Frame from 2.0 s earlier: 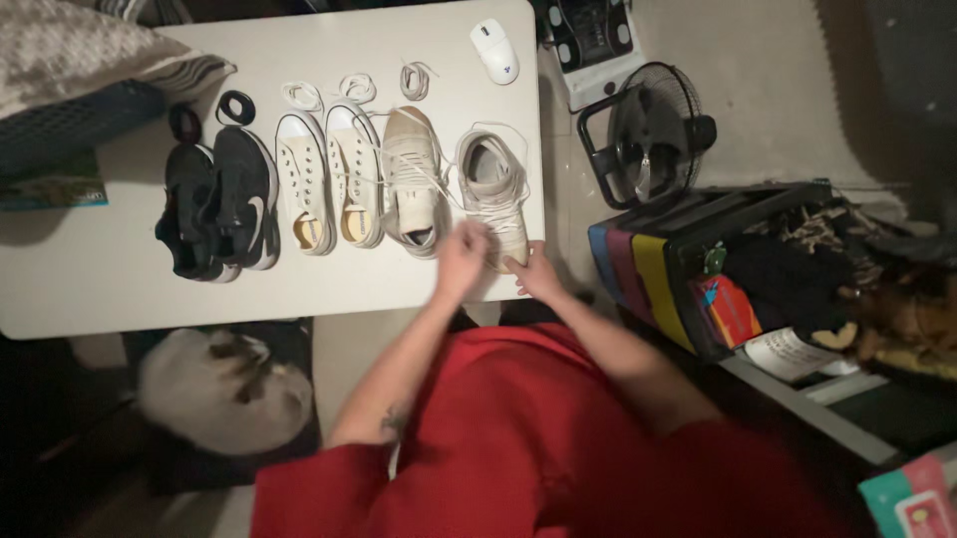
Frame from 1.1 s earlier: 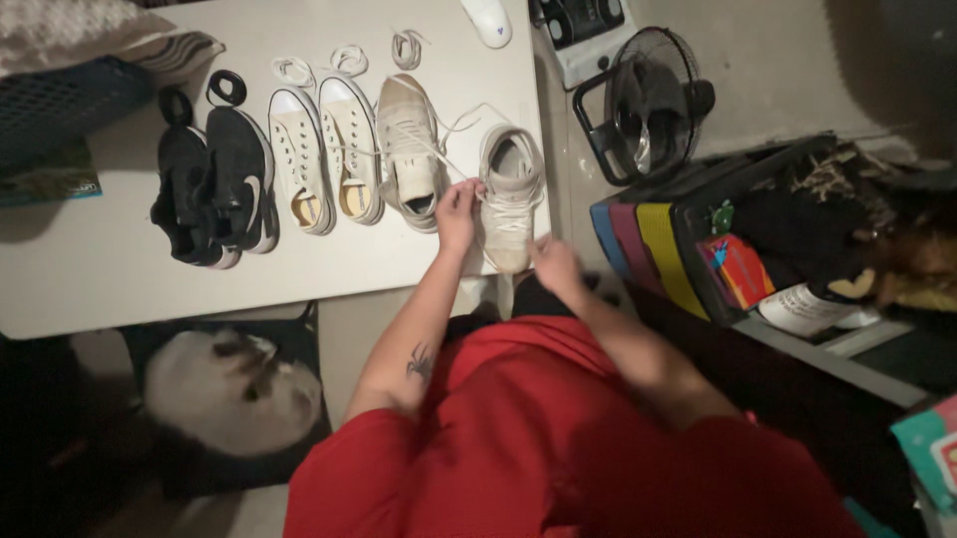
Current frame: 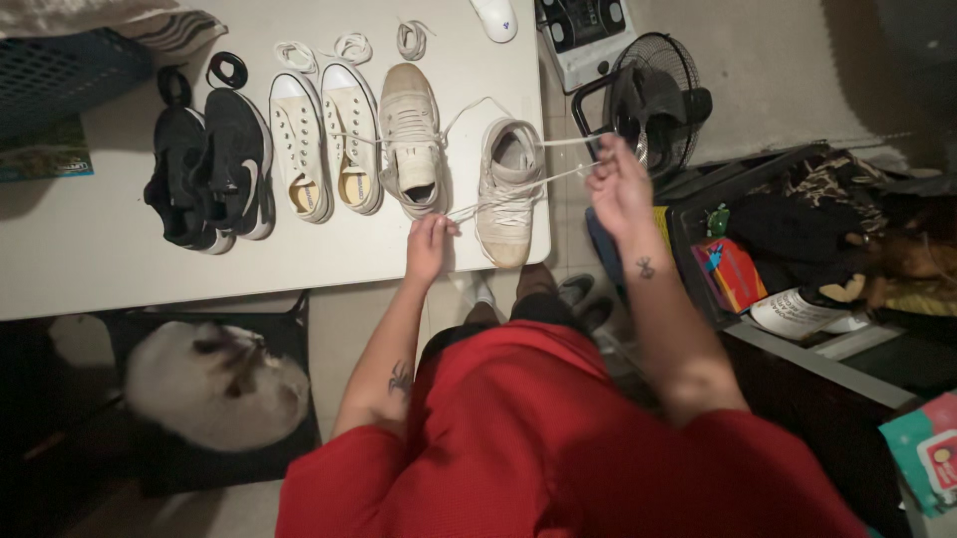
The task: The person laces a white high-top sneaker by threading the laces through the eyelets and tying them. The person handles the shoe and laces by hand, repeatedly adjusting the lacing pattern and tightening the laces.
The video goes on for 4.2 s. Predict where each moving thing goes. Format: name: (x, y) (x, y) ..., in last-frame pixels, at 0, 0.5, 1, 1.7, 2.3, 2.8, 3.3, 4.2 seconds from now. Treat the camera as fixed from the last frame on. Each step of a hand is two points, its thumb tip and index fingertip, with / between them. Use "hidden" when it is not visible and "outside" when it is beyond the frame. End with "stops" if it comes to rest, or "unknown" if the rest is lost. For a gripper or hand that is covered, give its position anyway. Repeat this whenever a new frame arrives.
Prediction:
white shoelace: (508, 199) (512, 202) (515, 205) (511, 204) (527, 210) (530, 208) (529, 211) (530, 203)
left hand: (441, 219)/(449, 225) (439, 226)/(442, 224) (527, 221)/(532, 217) (530, 218)/(531, 209) (526, 218)/(526, 207) (528, 213)/(531, 206) (532, 218)/(534, 209) (536, 210)/(533, 205)
right hand: (622, 141)/(606, 143) (600, 175)/(590, 172) (532, 240)/(521, 237) (530, 259)/(521, 245) (540, 210)/(535, 210) (552, 208)/(548, 201) (538, 202)/(535, 201) (540, 202)/(539, 201)

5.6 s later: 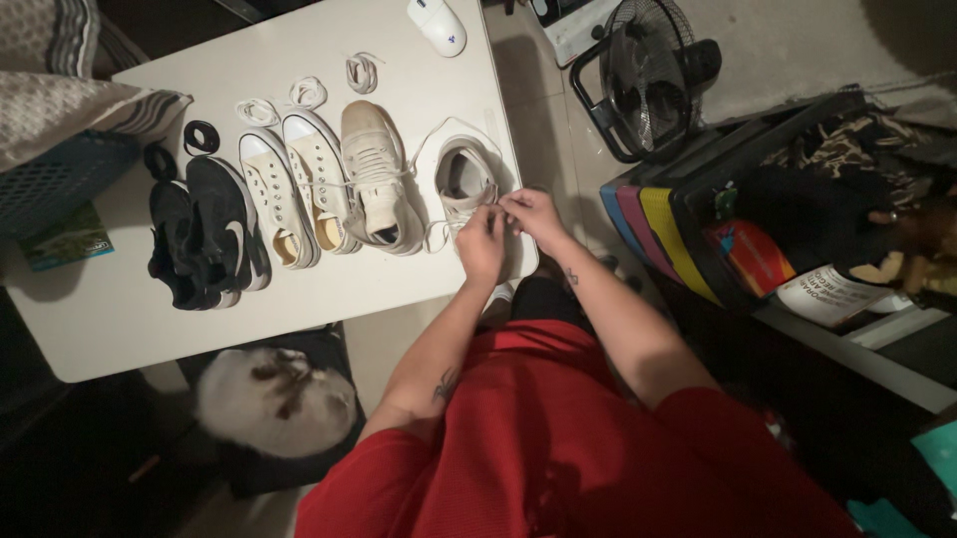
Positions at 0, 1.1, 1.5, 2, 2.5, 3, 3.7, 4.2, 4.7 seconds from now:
white high-top sneaker: (471, 200) (478, 211) (477, 210) (478, 212) (478, 213) (478, 212) (479, 211) (484, 217) (494, 225)
white shoelace: (495, 206) (490, 223) (488, 223) (489, 224) (488, 225) (489, 225) (493, 221) (494, 223) (497, 228)
left hand: (500, 214)/(496, 210) (473, 204)/(474, 181) (467, 204)/(470, 187) (468, 204)/(472, 191) (466, 205)/(471, 192) (470, 207)/(473, 192) (472, 207)/(471, 191) (490, 142)/(499, 132) (513, 169)/(512, 161)
right hand: (505, 202)/(501, 203) (501, 207)/(502, 210) (500, 205)/(501, 210) (502, 203)/(502, 207) (501, 205)/(502, 209) (504, 201)/(504, 206) (509, 192)/(509, 196) (514, 191)/(517, 190) (515, 221)/(519, 214)

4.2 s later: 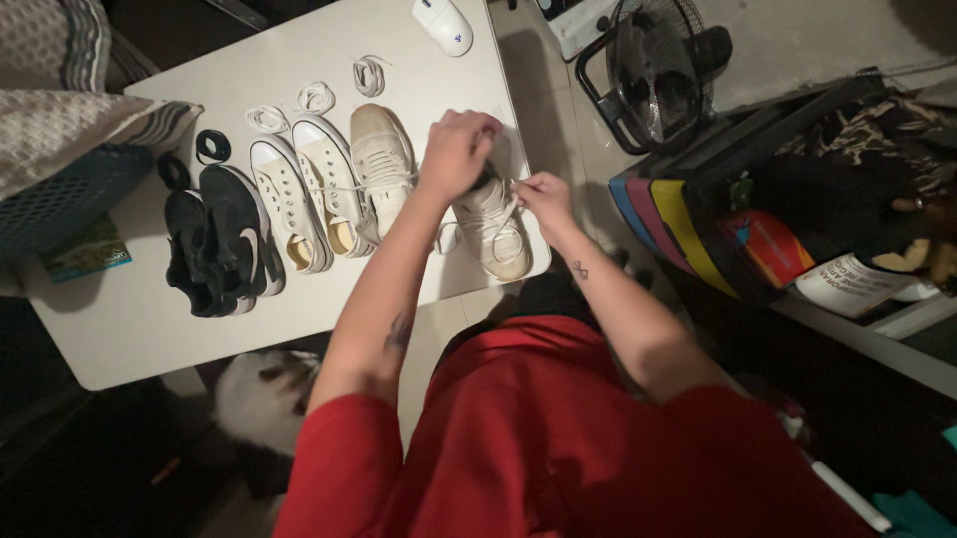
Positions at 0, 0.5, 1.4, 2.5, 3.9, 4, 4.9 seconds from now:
white high-top sneaker: (486, 214) (493, 222) (478, 221) (475, 219) (483, 213) (487, 211) (515, 199)
white shoelace: (498, 220) (502, 225) (484, 228) (487, 226) (489, 211) (502, 172) (526, 202)
left hand: (489, 137)/(497, 127) (515, 165)/(514, 157) (485, 186)/(489, 177) (482, 186)/(484, 174) (484, 149)/(484, 127) (464, 162)/(457, 143) (515, 239)/(485, 226)
right hand: (517, 187)/(520, 186) (519, 217)/(523, 210) (494, 207)/(501, 202) (491, 200)/(505, 199) (502, 160)/(502, 166) (515, 127)/(513, 133) (622, 33)/(619, 34)

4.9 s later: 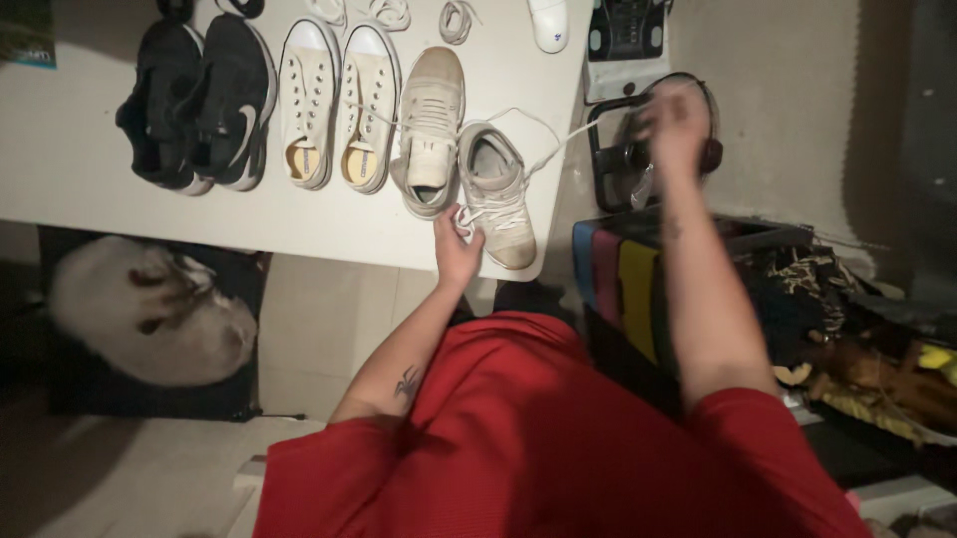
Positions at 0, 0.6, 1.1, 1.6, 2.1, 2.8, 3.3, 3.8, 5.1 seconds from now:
white high-top sneaker: (498, 194) (493, 192) (506, 182) (511, 217) (540, 246) (540, 262) (538, 266) (526, 254) (538, 258)
white shoelace: (508, 202) (499, 206) (511, 198) (526, 204) (543, 262) (518, 301) (519, 300) (507, 284) (539, 286)
left hand: (482, 232)/(457, 207) (504, 236)/(453, 219) (509, 229)/(473, 199) (493, 287)/(464, 209) (508, 326)/(480, 233) (512, 340)/(472, 240) (512, 336)/(469, 240) (501, 322)/(458, 231) (494, 336)/(485, 239)
right hand: (663, 94)/(660, 94) (521, 180)/(521, 175) (545, 172)/(540, 176) (722, 110)/(704, 117) (631, 211)/(638, 198) (537, 302)/(545, 291) (525, 298)/(526, 288) (506, 264)/(512, 244) (604, 274)/(623, 273)

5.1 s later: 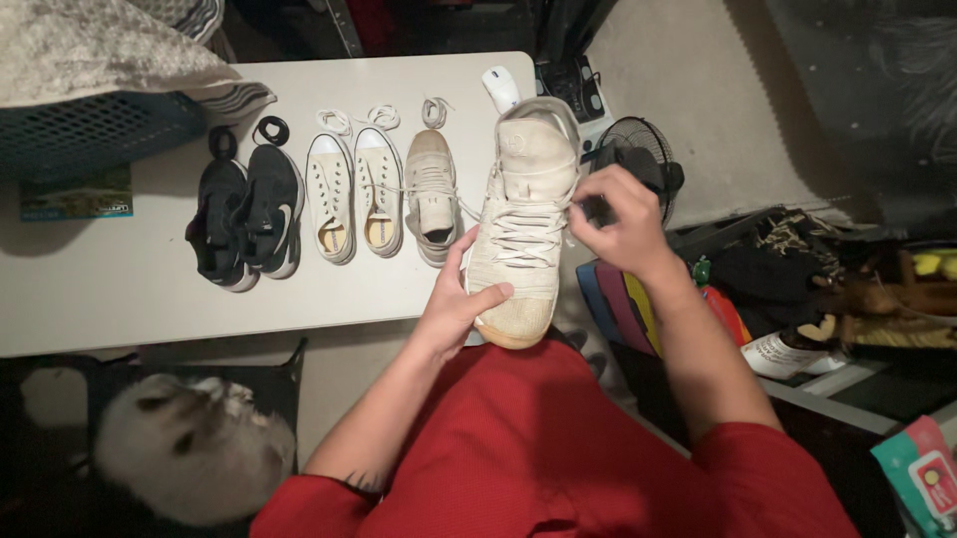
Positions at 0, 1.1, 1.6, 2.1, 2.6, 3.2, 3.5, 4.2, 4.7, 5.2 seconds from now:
white high-top sneaker: (525, 224) (575, 165) (580, 152) (583, 144) (583, 146) (593, 149) (601, 147) (605, 148) (602, 145) (591, 147)
white shoelace: (529, 232) (582, 175) (587, 168) (589, 165) (597, 157) (607, 159) (617, 155) (622, 154) (618, 151) (602, 155)
left hand: (508, 289)/(484, 230) (583, 243)/(513, 182) (581, 233)/(512, 164) (571, 233)/(510, 147) (573, 231)/(523, 152) (582, 234)/(530, 154) (590, 234)/(539, 153) (591, 234)/(539, 155) (590, 230)/(532, 151) (580, 231)/(538, 153)
right hand: (572, 209)/(582, 197) (597, 171)/(594, 151) (605, 161)/(613, 144) (635, 134)/(654, 119) (640, 129)/(658, 110) (642, 133)/(666, 115) (654, 131)/(669, 114) (660, 131)/(674, 118) (650, 139)/(660, 127) (656, 129)/(672, 110)

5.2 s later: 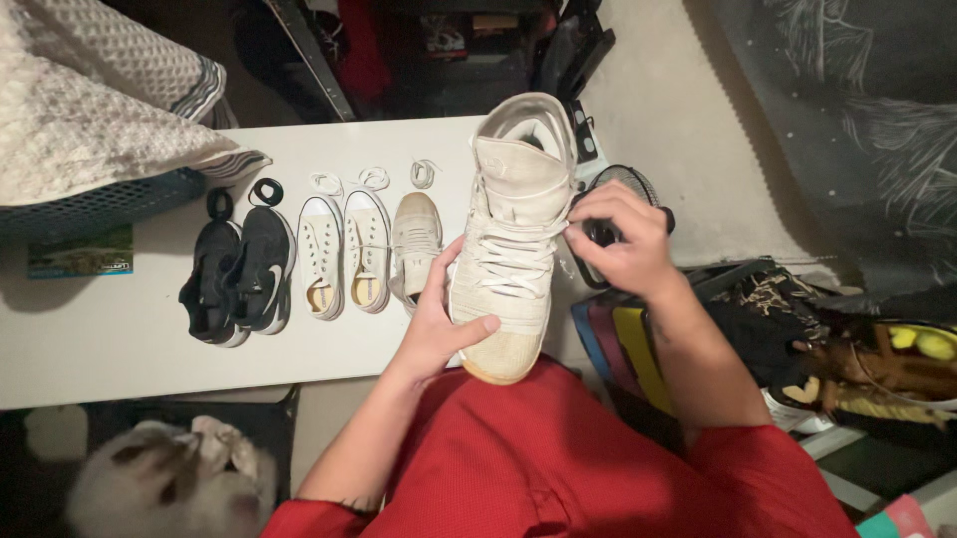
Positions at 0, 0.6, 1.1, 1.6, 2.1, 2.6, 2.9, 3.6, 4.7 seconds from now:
white high-top sneaker: (513, 239) (516, 245) (491, 272) (488, 300) (482, 287) (476, 289) (480, 297) (477, 291) (453, 297)
white shoelace: (517, 253) (523, 256) (504, 277) (505, 284) (491, 256) (498, 257) (493, 258) (483, 275) (464, 306)
left hand: (498, 322)/(469, 240) (496, 326)/(471, 245) (487, 327)/(459, 274) (486, 344)/(454, 301) (484, 319)/(461, 291) (472, 277)/(465, 263) (465, 273)/(457, 266) (467, 277)/(462, 266) (454, 309)/(441, 300)
right hand: (568, 228)/(578, 215) (576, 207)/(585, 194) (576, 195)/(563, 188) (555, 179)/(549, 170) (520, 189)/(509, 181) (587, 226)/(574, 224) (564, 240)/(553, 231) (523, 267)/(524, 254) (474, 312)/(472, 303)

